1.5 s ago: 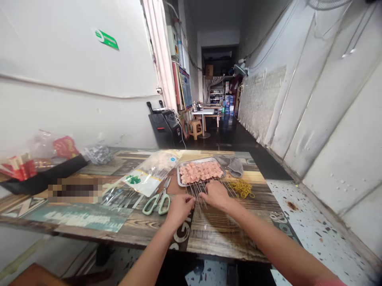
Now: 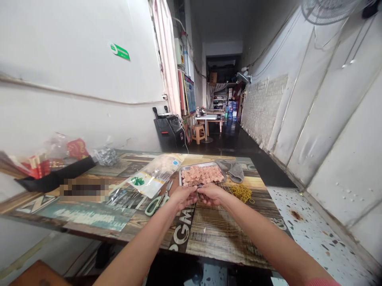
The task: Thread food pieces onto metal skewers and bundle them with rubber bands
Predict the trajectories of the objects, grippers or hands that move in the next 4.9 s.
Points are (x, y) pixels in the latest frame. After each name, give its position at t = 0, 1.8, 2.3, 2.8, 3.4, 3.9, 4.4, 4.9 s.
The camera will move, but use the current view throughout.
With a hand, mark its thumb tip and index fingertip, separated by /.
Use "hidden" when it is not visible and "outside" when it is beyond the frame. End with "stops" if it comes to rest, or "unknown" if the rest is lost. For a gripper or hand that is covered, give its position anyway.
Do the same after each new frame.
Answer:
bunch of meat skewers: (195, 181) (195, 179) (196, 181) (191, 176) (188, 171) (198, 167) (204, 168) (199, 167)
right hand: (196, 191)/(199, 194) (196, 189)/(199, 186) (196, 187)/(196, 190) (193, 191)/(193, 191) (197, 196)/(196, 190) (206, 190)/(203, 194) (204, 196)/(202, 206) (209, 200)/(206, 208)

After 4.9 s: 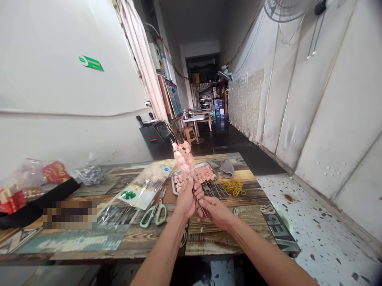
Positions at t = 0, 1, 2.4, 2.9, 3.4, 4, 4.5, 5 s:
bunch of meat skewers: (187, 169) (199, 168) (200, 181) (197, 178) (204, 175) (180, 176) (186, 176) (185, 179)
yellow rubber band: hidden (244, 190) (213, 203) (212, 201) (212, 209) (210, 212) (212, 206) (216, 208)
left hand: (195, 176)/(196, 182) (207, 187)/(205, 196) (213, 202)/(210, 205) (211, 199)/(208, 203) (214, 201)/(211, 203) (196, 183)/(199, 194) (202, 185)/(205, 195) (204, 186)/(207, 196)
right hand: (200, 200)/(198, 208) (248, 194)/(248, 199) (214, 202)/(215, 204) (213, 201)/(214, 203) (210, 211)/(214, 222) (208, 216)/(210, 209) (214, 211)/(213, 207) (218, 212)/(217, 209)

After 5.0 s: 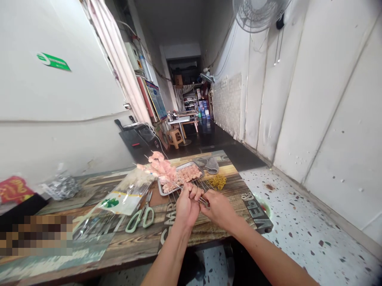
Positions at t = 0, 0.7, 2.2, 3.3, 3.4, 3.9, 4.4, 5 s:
bunch of meat skewers: (170, 177) (174, 183) (188, 167) (219, 200) (221, 201) (224, 185) (204, 188) (200, 190)
yellow rubber band: (201, 200) (203, 205) hidden (267, 162) (275, 158) (274, 163) (270, 164) (264, 163)
left hand: (188, 181)/(191, 190) (190, 183)/(191, 193) (212, 163)/(215, 168) (260, 168)/(255, 178) (259, 168)/(254, 177) (261, 172)/(256, 183) (252, 173)/(250, 184) (249, 172)/(247, 183)
right hand: (203, 203)/(202, 201) (207, 206)/(209, 208) (230, 176)/(226, 177) (267, 168)/(274, 164) (275, 167)/(276, 158) (271, 179)/(278, 161) (267, 183)/(279, 163) (258, 178)/(270, 161)

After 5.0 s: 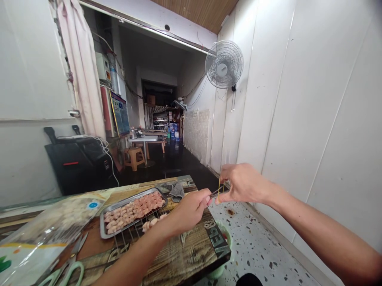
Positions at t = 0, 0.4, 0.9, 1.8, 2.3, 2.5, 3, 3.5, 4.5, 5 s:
bunch of meat skewers: (164, 220) (160, 223) (178, 226) (167, 232) (164, 226) (175, 231) (156, 223) (175, 233) (164, 231) (152, 235)
yellow rubber band: (219, 189) (215, 191) (201, 184) (194, 184) (190, 201) (203, 201) (203, 181) (201, 194) (190, 198) (194, 224)
left hand: (209, 197)/(207, 208) (208, 198)/(204, 210) (199, 183)/(197, 195) (187, 185)/(188, 190) (189, 188)/(192, 190) (193, 189)/(196, 191) (195, 191)/(200, 187) (195, 189)/(196, 189) (193, 195)/(195, 190) (198, 212)/(196, 222)
right hand: (214, 202)/(224, 187) (211, 205)/(220, 191) (207, 192)/(218, 203) (221, 172)/(203, 177) (195, 224)/(198, 224) (215, 196)/(221, 209) (218, 161)/(203, 172) (216, 190)/(218, 202) (201, 215)/(193, 197) (203, 211)/(199, 216)

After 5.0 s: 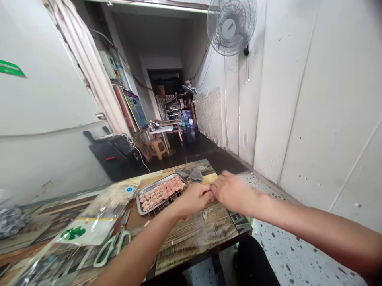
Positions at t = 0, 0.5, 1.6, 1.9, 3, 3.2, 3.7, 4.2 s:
bunch of meat skewers: (170, 216) (172, 222) (207, 168) (203, 166) (191, 170) (197, 164) (205, 165) (203, 170)
yellow rubber band: (211, 206) (218, 225) hidden hidden hidden hidden hidden hidden
left hand: (213, 195)/(211, 204) (212, 225)/(213, 235) (167, 240)/(173, 232) (168, 238)/(176, 229) (174, 200)/(169, 207) (175, 201)/(168, 203) (168, 201)/(168, 208) (169, 199)/(169, 197)
right hand: (218, 193)/(215, 198) (237, 231)/(230, 234) (216, 178)/(216, 184) (212, 179)/(214, 183) (202, 176)/(203, 181) (207, 173)/(208, 178) (213, 177)/(212, 179) (204, 179)/(209, 180)

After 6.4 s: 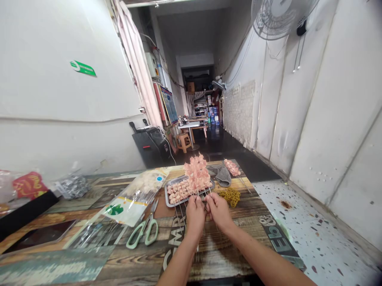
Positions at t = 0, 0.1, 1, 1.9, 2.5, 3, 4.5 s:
bunch of meat skewers: (199, 184) (200, 184) (201, 187) (214, 188) (217, 190) (212, 191) (217, 187)
right hand: (207, 196)/(206, 204) (209, 195)/(207, 203) (208, 200)/(208, 208) (208, 202)/(204, 206) (208, 199)/(208, 213) (208, 205)/(207, 211) (215, 200)/(210, 206)

